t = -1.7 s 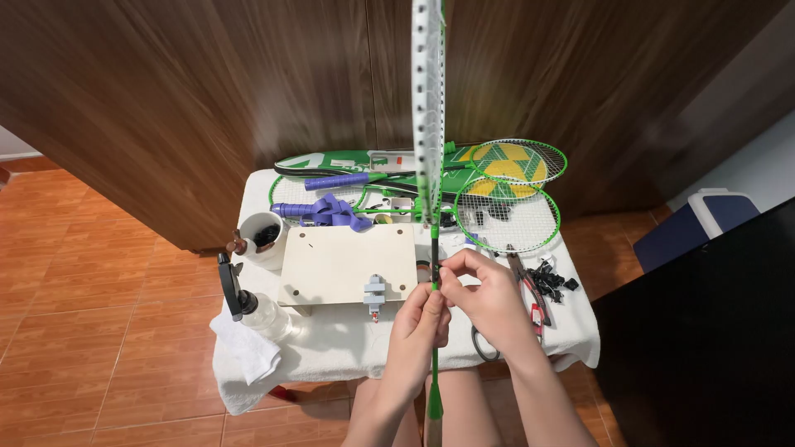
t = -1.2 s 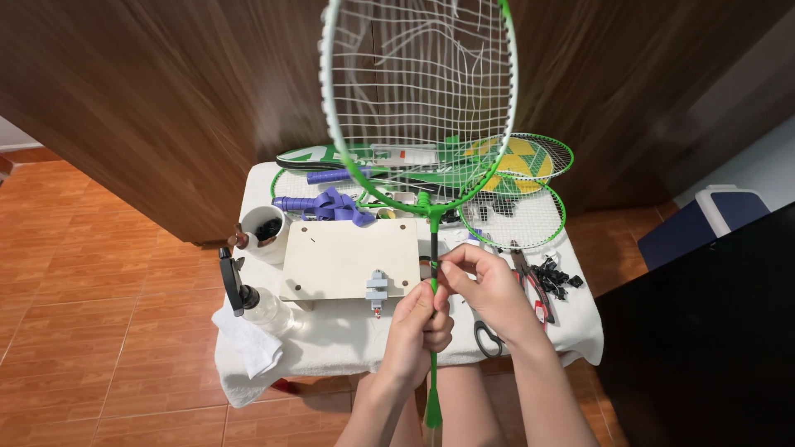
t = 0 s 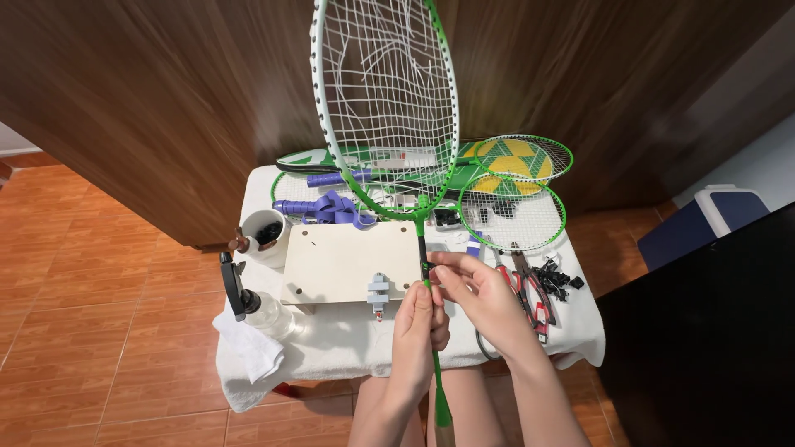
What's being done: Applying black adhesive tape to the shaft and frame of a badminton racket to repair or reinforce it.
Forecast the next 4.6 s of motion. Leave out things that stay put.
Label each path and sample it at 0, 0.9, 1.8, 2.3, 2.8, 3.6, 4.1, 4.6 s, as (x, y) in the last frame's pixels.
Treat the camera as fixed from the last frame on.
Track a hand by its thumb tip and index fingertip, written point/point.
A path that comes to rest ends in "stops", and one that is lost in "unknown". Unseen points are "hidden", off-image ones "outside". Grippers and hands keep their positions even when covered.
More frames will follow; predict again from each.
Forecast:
green and white badminton racket with broken strings and bare wooden handle: (420, 227) (430, 232) (425, 221) (434, 230) (443, 230) (446, 217) (453, 221) (443, 221)
left hand: (421, 287)/(436, 308) (432, 284)/(443, 291) (422, 279)/(439, 299) (432, 284)/(444, 303) (438, 283)/(450, 300) (441, 278)/(444, 276) (443, 279)/(450, 289) (429, 277)/(442, 296)
right hand: (440, 273)/(429, 260) (443, 269)/(436, 271) (440, 272)/(429, 264) (443, 271)/(441, 258) (453, 266)/(444, 261) stops

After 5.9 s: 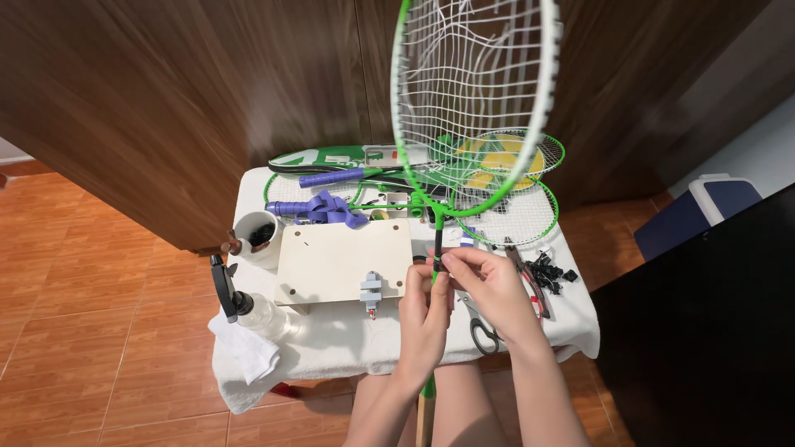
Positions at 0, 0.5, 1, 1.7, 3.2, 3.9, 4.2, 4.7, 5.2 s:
green and white badminton racket with broken strings and bare wooden handle: (440, 222) (443, 228) (435, 222) (448, 220) (375, 205) (409, 225) (415, 228) (421, 224) (436, 236)
left hand: (443, 274)/(445, 279) (437, 275)/(449, 270) (424, 274)/(439, 293) (440, 277)/(455, 287) (385, 256)/(407, 284) (406, 277)/(422, 302) (409, 279)/(427, 303) (422, 281)/(435, 298) (439, 287)/(451, 277)
right hand: (450, 261)/(436, 257) (444, 260)/(436, 266) (454, 264)/(444, 265) (456, 255)/(444, 266) (483, 247)/(465, 252) (546, 271)/(551, 276) (546, 268)/(559, 282) (448, 279)/(436, 261) (444, 275)/(435, 274)

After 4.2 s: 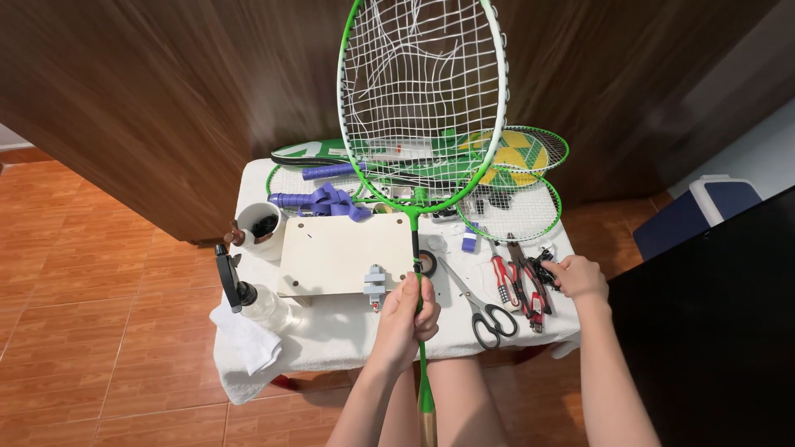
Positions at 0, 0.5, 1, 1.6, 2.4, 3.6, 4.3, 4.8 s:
green and white badminton racket with broken strings and bare wooden handle: (414, 223) (419, 220) (435, 232) (436, 226) (444, 229) (417, 221) (435, 226) (438, 226)
left hand: (407, 275)/(425, 299) (420, 277)/(433, 294) (437, 283)/(449, 274) (423, 281)/(437, 306) (450, 292)/(445, 283) (409, 276)/(422, 297) (439, 281)/(441, 281) (433, 277)/(432, 277)
right hand: (544, 265)/(557, 279) (445, 276)/(434, 257) (442, 271)/(433, 270) (446, 271)/(435, 268) (446, 268)/(434, 267) (439, 262)/(424, 264) stops

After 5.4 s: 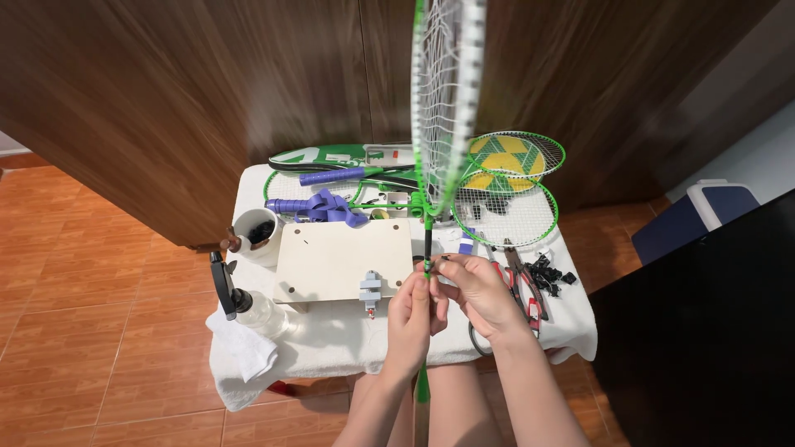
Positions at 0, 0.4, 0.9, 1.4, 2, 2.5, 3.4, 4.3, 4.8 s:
green and white badminton racket with broken strings and bare wooden handle: (429, 223) (423, 218) (448, 232) (443, 219) (435, 219) (448, 227) (430, 220) (433, 218) (418, 214)
left hand: (420, 279)/(435, 297) (415, 274)/(434, 292) (431, 282)/(446, 301) (457, 291)/(455, 286) (436, 279)/(434, 285) (437, 280)/(436, 286) (423, 277)/(440, 294) (422, 273)/(439, 300) (415, 275)/(448, 297)
right hand: (442, 263)/(426, 269) (458, 254)/(433, 240) (451, 275)/(438, 273) (446, 264)/(441, 263) (445, 263)/(431, 261) (443, 268)/(432, 270) (453, 264)/(431, 248) (451, 268)/(438, 266) (464, 262)/(449, 256)

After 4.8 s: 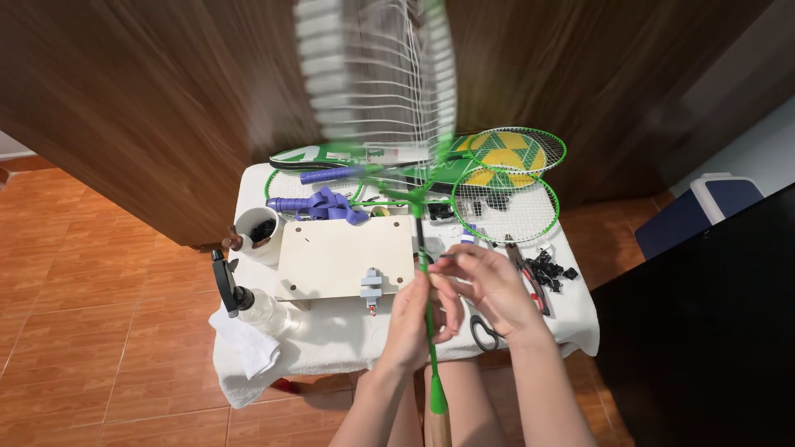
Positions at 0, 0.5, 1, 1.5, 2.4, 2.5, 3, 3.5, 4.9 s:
green and white badminton racket with broken strings and bare wooden handle: (417, 211) (399, 208) (406, 214) (412, 212) (430, 222) (431, 222) (434, 221) (421, 219) (428, 219)
small strip of black tape: (446, 256) (546, 259) hidden hidden hidden hidden hidden hidden hidden
left hand: (415, 272)/(448, 294) (400, 266)/(428, 274) (411, 272)/(432, 274) (414, 277)/(425, 255) (435, 287)/(429, 258) (436, 289)/(430, 259) (439, 288)/(431, 259) (427, 286)/(430, 259) (433, 292)/(428, 276)
right hand: (464, 259)/(450, 253) (554, 263)/(547, 248) (563, 263)/(550, 256) (495, 258)/(490, 248) (440, 271)/(434, 271) (441, 270)/(434, 267) (445, 270)/(437, 271) (477, 251)/(469, 251) (497, 242)/(489, 236)

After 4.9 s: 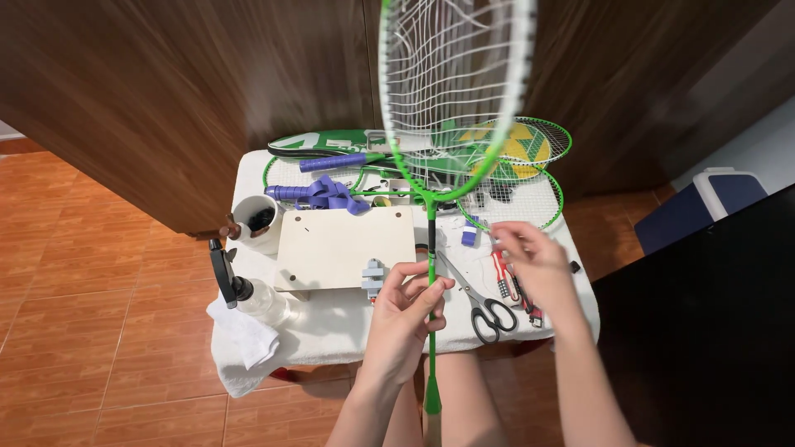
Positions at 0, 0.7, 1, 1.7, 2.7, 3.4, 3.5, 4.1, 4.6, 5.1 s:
green and white badminton racket with broken strings and bare wooden handle: (431, 211) (434, 213) (446, 217) (446, 222) (447, 227) stops
left hand: (436, 286)/(430, 270) (426, 284)/(445, 277) (433, 290)/(443, 279) (439, 293)/(440, 284) (445, 289)/(439, 279) (449, 288)/(444, 266) (453, 289)/(445, 266) (451, 284)/(438, 277) (455, 287)/(450, 274) (449, 279)/(441, 267)
right hand: (500, 235)/(492, 229) (451, 264)/(441, 260) (452, 268)/(446, 262) (452, 271)/(444, 263) (454, 271)/(449, 261) (463, 282)/(458, 276) (466, 281)/(461, 279) (492, 254)/(474, 238) (455, 273)/(449, 268) (463, 265)/(454, 263)

